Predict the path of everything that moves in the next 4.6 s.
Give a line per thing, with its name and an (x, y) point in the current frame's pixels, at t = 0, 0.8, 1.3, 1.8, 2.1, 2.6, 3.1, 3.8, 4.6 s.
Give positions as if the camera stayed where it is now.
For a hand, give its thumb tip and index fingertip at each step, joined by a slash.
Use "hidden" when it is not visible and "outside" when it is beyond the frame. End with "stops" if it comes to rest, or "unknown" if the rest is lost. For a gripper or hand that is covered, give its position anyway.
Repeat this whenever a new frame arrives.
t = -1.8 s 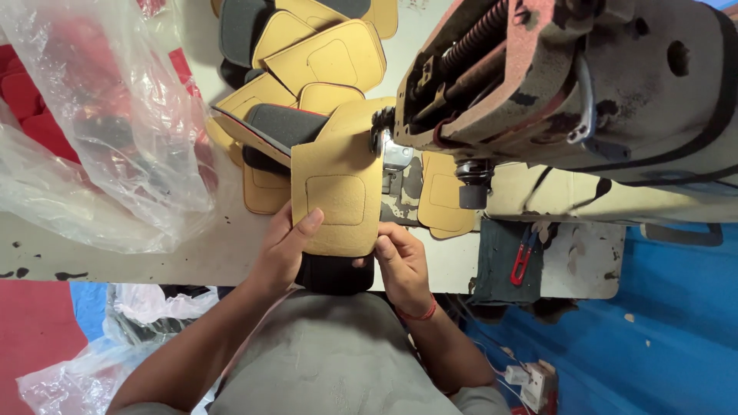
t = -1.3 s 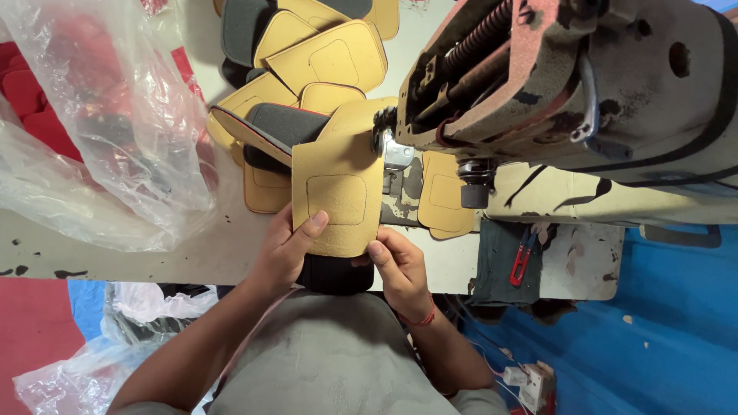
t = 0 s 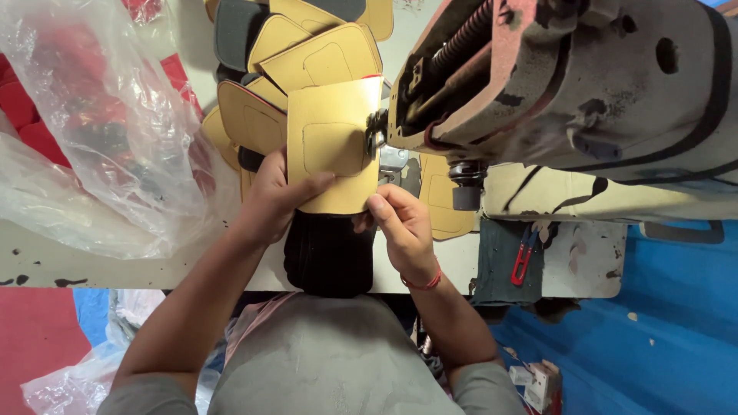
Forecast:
yellow panel with black backing: (332, 148) (326, 115) (312, 119) (305, 149) (305, 153) (306, 157) (312, 162) (306, 139) (310, 177)
left hand: (327, 177)/(334, 148) (328, 145)/(324, 101) (311, 156)/(320, 137) (339, 186)/(325, 162) (330, 188)/(325, 167) (324, 199)/(318, 186) (338, 195)/(334, 189) (340, 164)/(346, 162) (342, 186)/(370, 193)
right hand: (376, 201)/(362, 212) (345, 247)/(339, 244) (334, 254)/(330, 245) (332, 254)/(328, 245) (332, 256)/(327, 247) (331, 257)/(327, 248) (331, 257)/(326, 249) (330, 256)/(330, 254) (333, 260)/(336, 229)

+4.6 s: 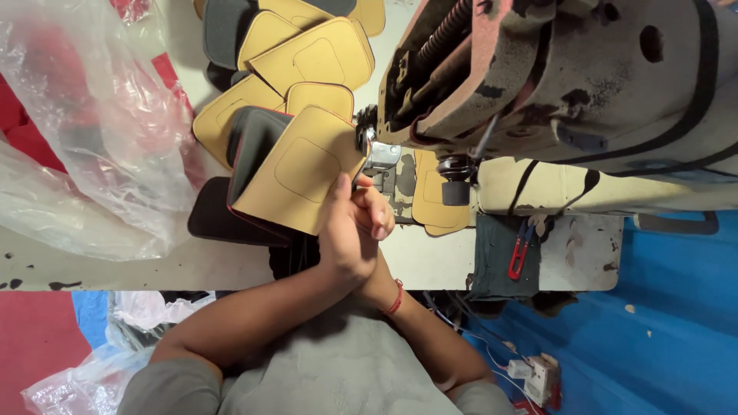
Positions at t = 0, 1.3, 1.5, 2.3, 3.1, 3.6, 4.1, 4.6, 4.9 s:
yellow panel with black backing: (304, 169) (318, 181) (321, 180) (326, 137) (323, 95) (291, 93) (303, 193) (311, 202) (279, 98)
left hand: (337, 177)/(366, 184) (303, 202)/(285, 178) (307, 209)/(292, 190) (321, 176)/(304, 144) (319, 135)/(306, 99) (286, 122)/(276, 92) (277, 168)/(276, 186) (289, 182)/(284, 193) (256, 100)/(255, 79)
right hand: (331, 254)/(334, 223) (346, 239)/(333, 240) (359, 235)/(344, 238) (373, 190)/(362, 195) (599, 214)/(635, 209) (621, 214)/(645, 200) (615, 214)/(648, 202) (613, 212)/(649, 204) (609, 205)/(648, 201)

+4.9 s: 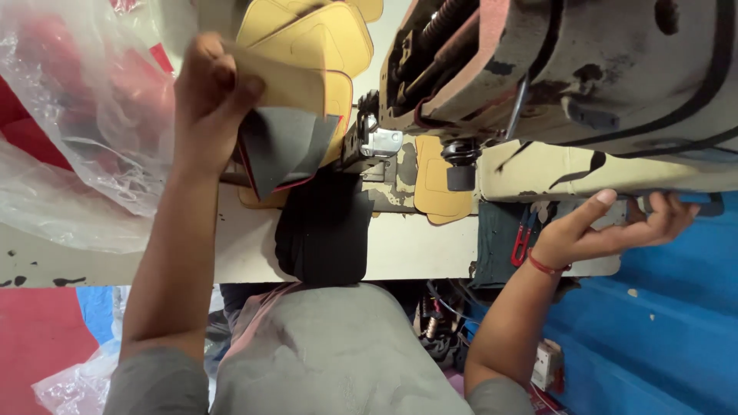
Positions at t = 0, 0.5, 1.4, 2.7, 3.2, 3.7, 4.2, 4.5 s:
yellow panel with black backing: (277, 86) (280, 96) (268, 122) stops
yellow leather panel: (441, 183) (441, 183) (441, 183) (441, 183) (441, 183) (441, 183) (441, 183) (423, 198)
left hand: (253, 88)/(252, 66) (248, 102)/(236, 92) (224, 187)/(214, 187) (304, 315)/(283, 315) (336, 243)/(329, 222) (333, 238)/(335, 199) (332, 231)/(313, 192) (329, 241)/(315, 219)
right hand: (614, 196)/(654, 192) (619, 193)/(661, 189) (611, 189)/(652, 183) (613, 195)/(651, 188) (433, 192)/(468, 166) (432, 186)/(474, 158) (432, 189)/(457, 173) (428, 192)/(467, 162)

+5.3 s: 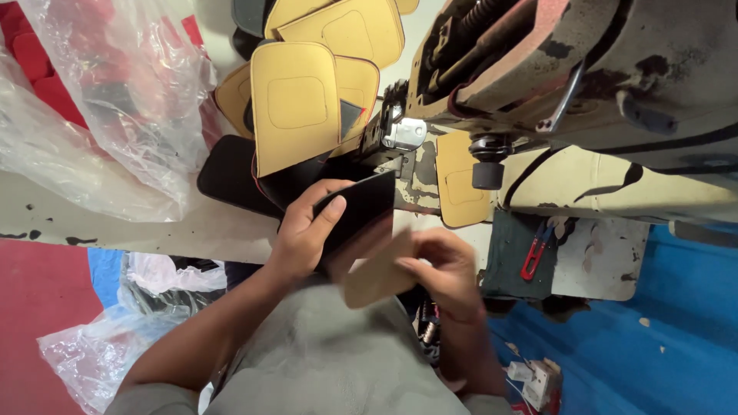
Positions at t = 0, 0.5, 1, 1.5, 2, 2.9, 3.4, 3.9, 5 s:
yellow leather panel: (381, 271) (338, 230) (331, 227) (334, 224) (333, 223) (339, 204) (341, 173) stops
black fabric panel: (355, 217) (381, 184) hidden hidden hidden hidden hidden hidden hidden
left hand: (341, 201)/(351, 191) (279, 199)/(339, 194) (313, 209)/(329, 190) (316, 207)/(329, 186) (322, 213)/(331, 194) (326, 188)/(338, 174) (327, 164)/(342, 150) (329, 155)/(343, 140) (330, 207)/(341, 194)
right hand: (402, 263)/(408, 245) (383, 239)/(391, 229) (378, 243)/(390, 229) (383, 232)/(392, 228) (385, 232)/(392, 230) (387, 212)/(380, 212) (397, 190)/(392, 183) (622, 218)/(659, 215) (377, 232)/(361, 226)

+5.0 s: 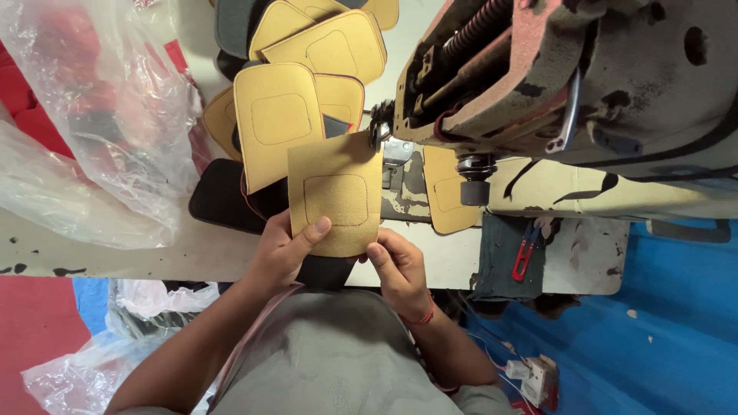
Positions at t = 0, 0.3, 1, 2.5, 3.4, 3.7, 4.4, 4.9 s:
yellow leather panel: (336, 198) (336, 197) (338, 150) (316, 124) (319, 125) (323, 115) (318, 116) (315, 151)
left hand: (323, 224)/(333, 210) (327, 232)/(324, 187) (331, 186)/(331, 146) (324, 153)/(324, 117) (357, 153)/(340, 119) (338, 147)/(331, 128) (330, 146)/(326, 137) (332, 175)/(363, 200)
right hand: (371, 248)/(354, 241) (371, 249)/(354, 241) (374, 213)/(355, 212) (335, 240)/(329, 231) (334, 241)/(330, 232) (336, 240)/(330, 230) (333, 241)/(329, 232) (333, 254)/(329, 235)

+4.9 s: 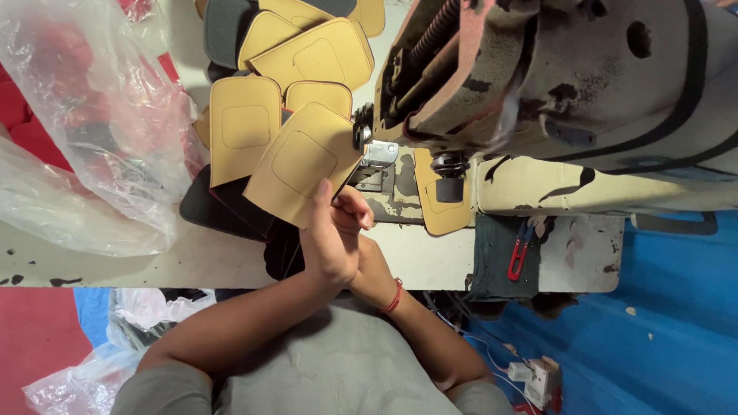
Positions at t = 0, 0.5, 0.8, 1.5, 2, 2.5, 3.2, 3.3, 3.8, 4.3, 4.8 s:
yellow leather panel: (302, 164) (310, 172) (326, 171) (326, 180) (326, 153) (326, 115) (323, 97) (336, 96) (337, 113) stops
black fabric panel: (323, 241) (323, 241) (323, 241) (323, 241) (323, 241) (323, 241) (323, 241) (323, 241) (326, 238) (347, 272) (331, 245)
yellow leather panel: (442, 196) (442, 196) (442, 196) (442, 196) (442, 196) (442, 196) (442, 196) (442, 196) (442, 196) (431, 192) (435, 211)
left hand: (322, 185)/(353, 208) (345, 253)/(369, 250) (298, 183)/(284, 154) (317, 200)/(290, 174) (324, 191)/(293, 159) (325, 152)/(292, 119) (322, 132)/(291, 99) (330, 133)/(288, 89) (316, 248)/(310, 209) (340, 277)/(333, 265) (322, 239)/(323, 238)
right hand: (328, 262)/(323, 243) (334, 260)/(334, 236) (355, 232)/(344, 222) (361, 224)/(347, 227) (371, 203)/(356, 210) (636, 237)/(655, 226) (615, 216)/(631, 204) (597, 211)/(631, 202) (425, 207)/(465, 179) (434, 208)/(464, 188) (452, 214)/(453, 203)

